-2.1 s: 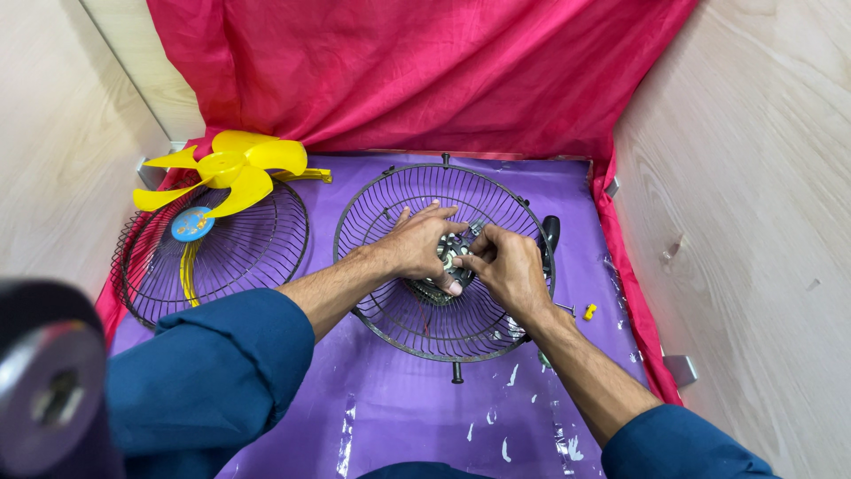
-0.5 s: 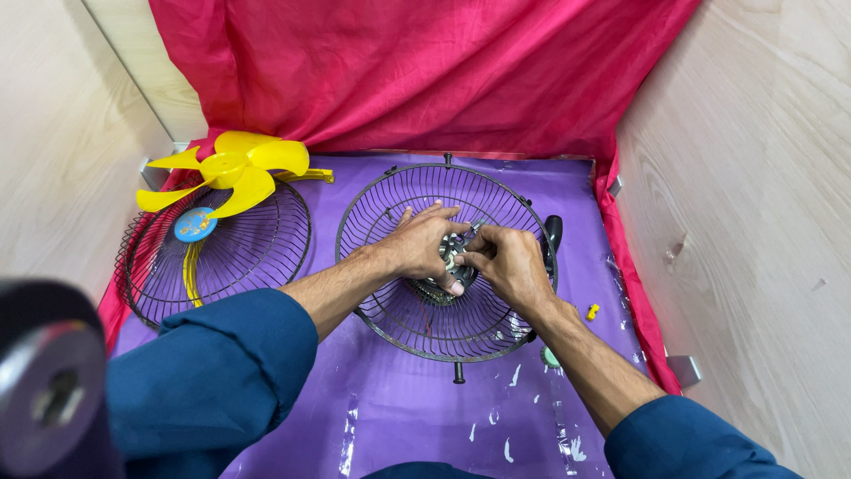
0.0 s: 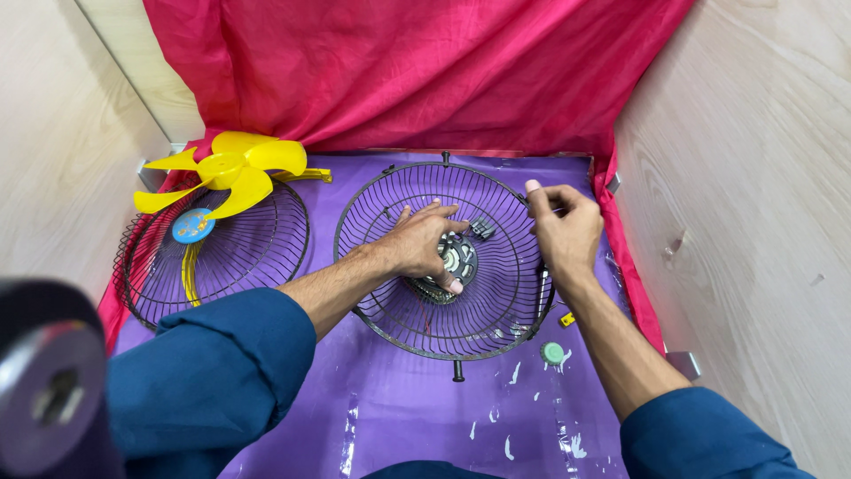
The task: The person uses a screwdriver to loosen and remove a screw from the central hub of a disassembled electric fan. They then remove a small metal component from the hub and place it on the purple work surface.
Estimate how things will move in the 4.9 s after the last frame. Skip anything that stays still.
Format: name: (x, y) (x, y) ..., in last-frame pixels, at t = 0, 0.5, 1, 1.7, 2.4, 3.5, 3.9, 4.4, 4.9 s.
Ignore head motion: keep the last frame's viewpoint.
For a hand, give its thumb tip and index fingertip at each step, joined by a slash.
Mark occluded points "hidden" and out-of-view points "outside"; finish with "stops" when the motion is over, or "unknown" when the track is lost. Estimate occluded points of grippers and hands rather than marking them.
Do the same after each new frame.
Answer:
black-handled screwdriver: (544, 270) (542, 248) (558, 229) (550, 175) (625, 41) hidden hidden hidden hidden
right hand: (530, 191)/(535, 202) (529, 240)/(547, 217) (561, 223)/(577, 179) (563, 174)/(610, 161) (565, 149)/(662, 86) (501, 166)/(566, 88) (502, 167)/(567, 90) (502, 168)/(566, 91) (477, 169)/(528, 96)

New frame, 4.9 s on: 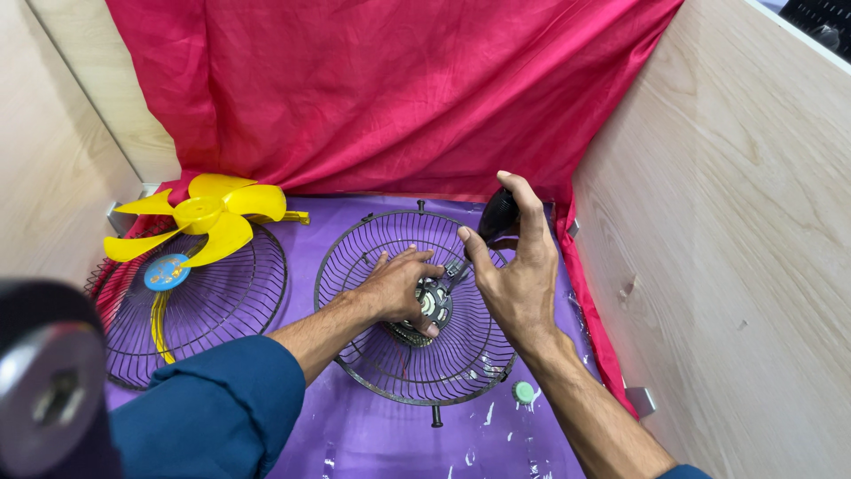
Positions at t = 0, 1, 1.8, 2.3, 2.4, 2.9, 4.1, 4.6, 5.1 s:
black-handled screwdriver: (484, 236) (486, 240) (477, 242) (475, 245) (471, 245) (468, 246) (474, 252) (471, 256) (464, 253)
right hand: (460, 231)/(505, 173) (503, 201)/(506, 158) (500, 200)/(501, 162) (493, 202)/(492, 169) (493, 205)/(489, 168) (489, 205)/(481, 169) (491, 217)/(489, 181) (488, 216)/(487, 177) (478, 212)/(476, 175)

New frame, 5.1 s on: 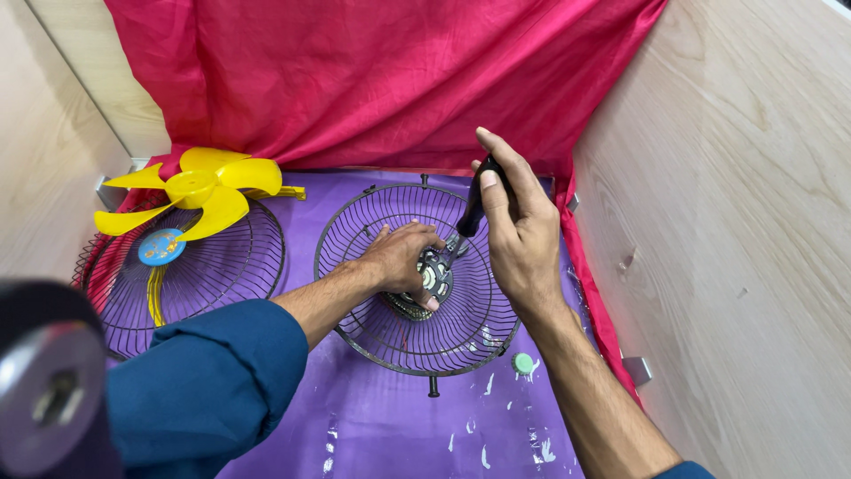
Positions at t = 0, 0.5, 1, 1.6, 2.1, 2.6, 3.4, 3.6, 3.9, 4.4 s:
black-handled screwdriver: (471, 220) (479, 220) (479, 216) (482, 221) (491, 231) (482, 226) (483, 222) (479, 220) (480, 223) (477, 227)
right hand: (486, 177)/(485, 139) (502, 177)/(503, 138) (500, 169)/(501, 134) (509, 182)/(512, 137) (520, 187)/(523, 147) (502, 186)/(500, 143) (498, 176)/(504, 142) (495, 177)/(498, 142) (488, 185)/(492, 149) (485, 187)/(487, 151)

